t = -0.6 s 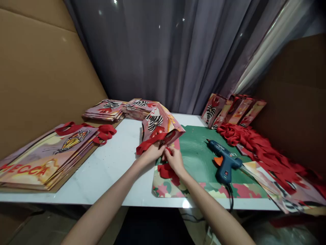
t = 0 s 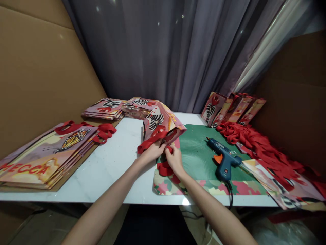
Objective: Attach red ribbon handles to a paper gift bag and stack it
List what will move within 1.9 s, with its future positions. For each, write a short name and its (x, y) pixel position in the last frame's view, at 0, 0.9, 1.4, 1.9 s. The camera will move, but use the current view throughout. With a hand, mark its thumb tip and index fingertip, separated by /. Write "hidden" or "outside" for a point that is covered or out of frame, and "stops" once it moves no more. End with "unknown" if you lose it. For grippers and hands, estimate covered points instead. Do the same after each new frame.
red ribbon handle: (167, 169) (167, 169) (180, 169) (212, 178)
left hand: (166, 141)/(169, 139) (165, 141)/(166, 139) (162, 138)/(164, 133) (162, 140)/(163, 137)
right hand: (167, 148)/(165, 150) (166, 148)/(164, 153) (194, 191)/(189, 201) (269, 214)/(267, 211)

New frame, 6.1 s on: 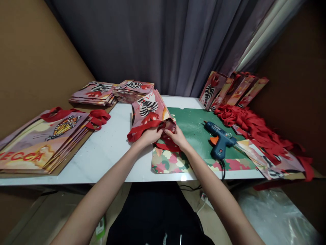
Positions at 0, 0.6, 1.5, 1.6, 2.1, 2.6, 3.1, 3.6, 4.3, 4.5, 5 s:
pink zebra-print paper gift bag: (152, 113) (163, 116) (163, 117) (163, 117) (163, 118) (163, 116) (165, 117) stops
red ribbon handle: (168, 145) (181, 152) (181, 152) (181, 152) (181, 152) (181, 152) (171, 150) (168, 150) (172, 150) stops
right hand: (165, 130)/(168, 126) (181, 120)/(177, 117) (179, 129)/(177, 117) (172, 132)/(170, 118) (165, 118)/(165, 119) (178, 111)/(178, 111) (177, 147)/(175, 140) (173, 146)/(173, 140) (167, 150)/(166, 148) (169, 152)/(165, 148) (167, 155)/(163, 153)

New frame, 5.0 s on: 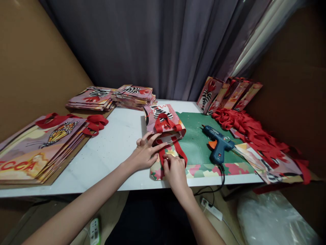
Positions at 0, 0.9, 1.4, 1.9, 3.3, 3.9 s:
red ribbon handle: (171, 157) (169, 162) (170, 163) (171, 164) stops
blue hot glue gun: (220, 141) (220, 141) (220, 141) (220, 141) (235, 141) (197, 145)
left hand: (156, 153)/(167, 144) (148, 152)/(160, 143) (149, 155)/(161, 147) stops
right hand: (166, 160)/(162, 158) (172, 142)/(171, 142) (172, 143)/(172, 143) (181, 143)/(179, 143) (227, 156)/(221, 146) (195, 160)/(196, 158)

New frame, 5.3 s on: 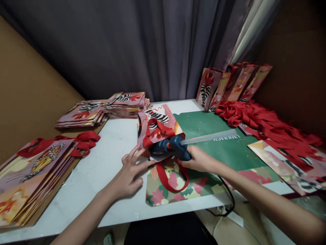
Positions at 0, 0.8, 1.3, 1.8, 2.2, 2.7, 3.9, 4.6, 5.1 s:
pink zebra-print paper gift bag: (158, 127) (158, 130) (155, 132) (153, 133) (153, 132) (157, 132) stops
blue hot glue gun: (172, 148) (183, 144) (187, 142) (182, 143) (177, 145) (189, 146) (178, 146) (182, 146) (190, 142)
right hand: (181, 163)/(185, 160) (193, 159)/(196, 156) (201, 156)/(203, 153) (199, 153)/(192, 149) (195, 151)/(190, 147) (197, 165)/(197, 160) (188, 165)/(193, 160) (192, 164)/(197, 157) (200, 160)/(204, 156)

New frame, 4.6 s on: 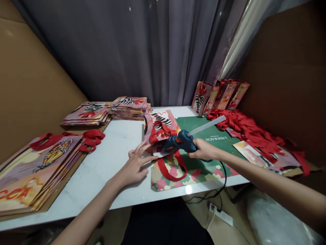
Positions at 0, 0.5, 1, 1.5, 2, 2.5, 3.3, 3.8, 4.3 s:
blue hot glue gun: (181, 142) (188, 139) (190, 138) (187, 139) (186, 140) (208, 139) (194, 142) (215, 149) (227, 145)
left hand: (143, 168)/(158, 157) (146, 168)/(159, 159) (147, 168)/(159, 159) (152, 168)/(161, 159) (153, 169)/(162, 159) (154, 169)/(163, 160) (151, 170)/(162, 160) (150, 167)/(162, 157) (152, 161)/(159, 148)
right hand: (190, 156)/(193, 151) (196, 153)/(199, 150) (200, 151)/(204, 145) (199, 149)/(198, 145) (198, 147)/(197, 146) (205, 156)/(215, 155) (194, 155)/(203, 153) (209, 160)/(216, 162) (222, 152)/(224, 153)

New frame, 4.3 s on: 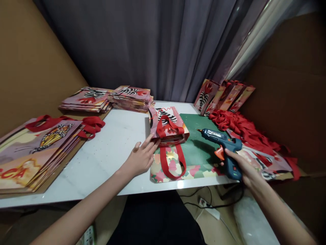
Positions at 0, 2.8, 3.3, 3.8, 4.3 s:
blue hot glue gun: (227, 145) (216, 143) stops
left hand: (152, 154)/(160, 142) (168, 131)/(169, 126) unknown

